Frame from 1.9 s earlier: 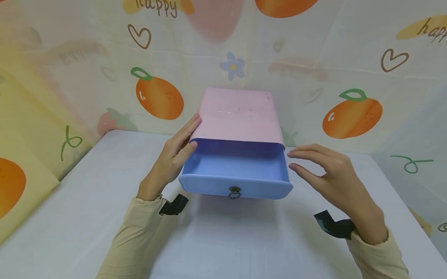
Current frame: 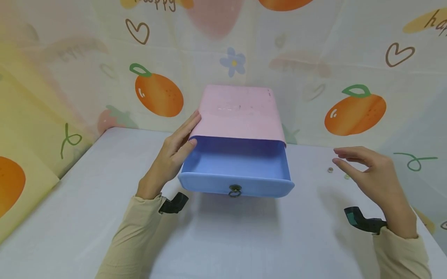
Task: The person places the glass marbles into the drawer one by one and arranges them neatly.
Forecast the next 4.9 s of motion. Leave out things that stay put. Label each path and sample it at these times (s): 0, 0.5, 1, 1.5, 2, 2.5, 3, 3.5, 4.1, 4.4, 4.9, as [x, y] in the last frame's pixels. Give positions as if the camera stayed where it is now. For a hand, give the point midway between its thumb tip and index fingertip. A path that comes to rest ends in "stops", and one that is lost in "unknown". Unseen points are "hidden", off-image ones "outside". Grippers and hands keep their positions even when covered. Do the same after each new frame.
right hand: [331, 157] [336, 157] [336, 158] [336, 163] [335, 169] [338, 176] [338, 179] [338, 180] [337, 184] [336, 183] [334, 180]

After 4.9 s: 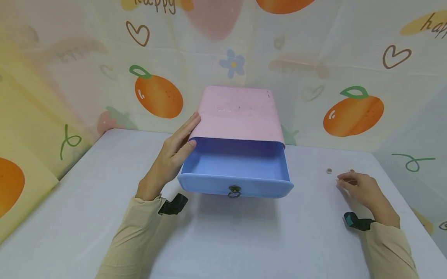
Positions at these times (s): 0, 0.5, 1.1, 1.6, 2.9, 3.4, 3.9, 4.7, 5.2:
green glass marble: [341, 180] [338, 176] [334, 172] [331, 168] [324, 165] [322, 164] [318, 163] [301, 158] [283, 155]
right hand: [333, 181] [329, 177] [326, 174] [323, 169] [316, 166] [314, 167] [311, 165] [292, 161] [276, 160]

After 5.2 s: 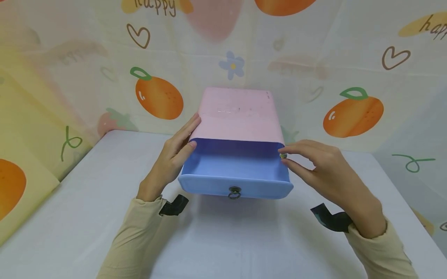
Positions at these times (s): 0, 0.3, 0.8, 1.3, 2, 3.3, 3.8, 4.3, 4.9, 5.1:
green glass marble: [283, 156] [274, 157] [264, 157] [258, 158] [252, 162] hidden hidden hidden hidden hidden
right hand: [276, 161] [270, 161] [258, 160] [253, 162] [248, 166] [258, 165] [271, 164] [279, 165] [288, 169] [289, 169]

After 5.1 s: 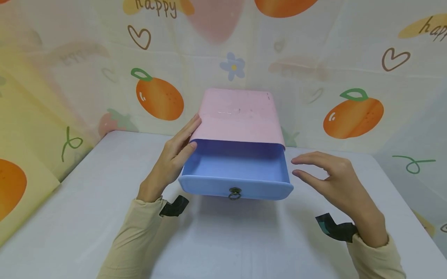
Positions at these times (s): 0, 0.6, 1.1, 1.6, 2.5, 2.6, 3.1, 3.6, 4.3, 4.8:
right hand: [290, 169] [295, 166] [302, 162] [305, 162] [309, 163] [310, 164] [312, 166] [314, 169] [319, 173] [321, 175]

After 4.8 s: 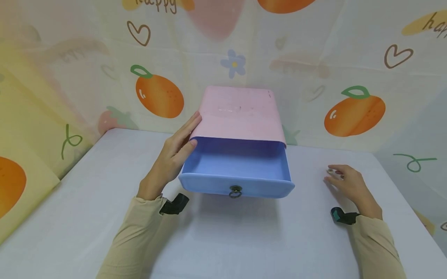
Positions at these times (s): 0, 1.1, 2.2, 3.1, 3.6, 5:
clear marble with reddish swirl: [330, 171] [326, 178] [325, 173] [324, 168] [323, 167] [318, 161]
right hand: [321, 173] [320, 179] [318, 174] [316, 170] [315, 168] [311, 162]

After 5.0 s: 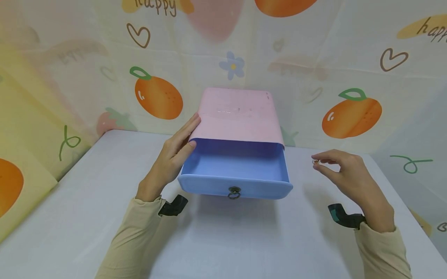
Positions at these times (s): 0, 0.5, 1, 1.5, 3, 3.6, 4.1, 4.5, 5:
clear marble with reddish swirl: [316, 162] [314, 161] [310, 161] [306, 160] [275, 155] [263, 155] [257, 158] [252, 161] [249, 166]
right hand: [309, 164] [307, 163] [305, 164] [299, 164] [270, 159] [259, 159] [252, 162] [248, 164] [248, 165]

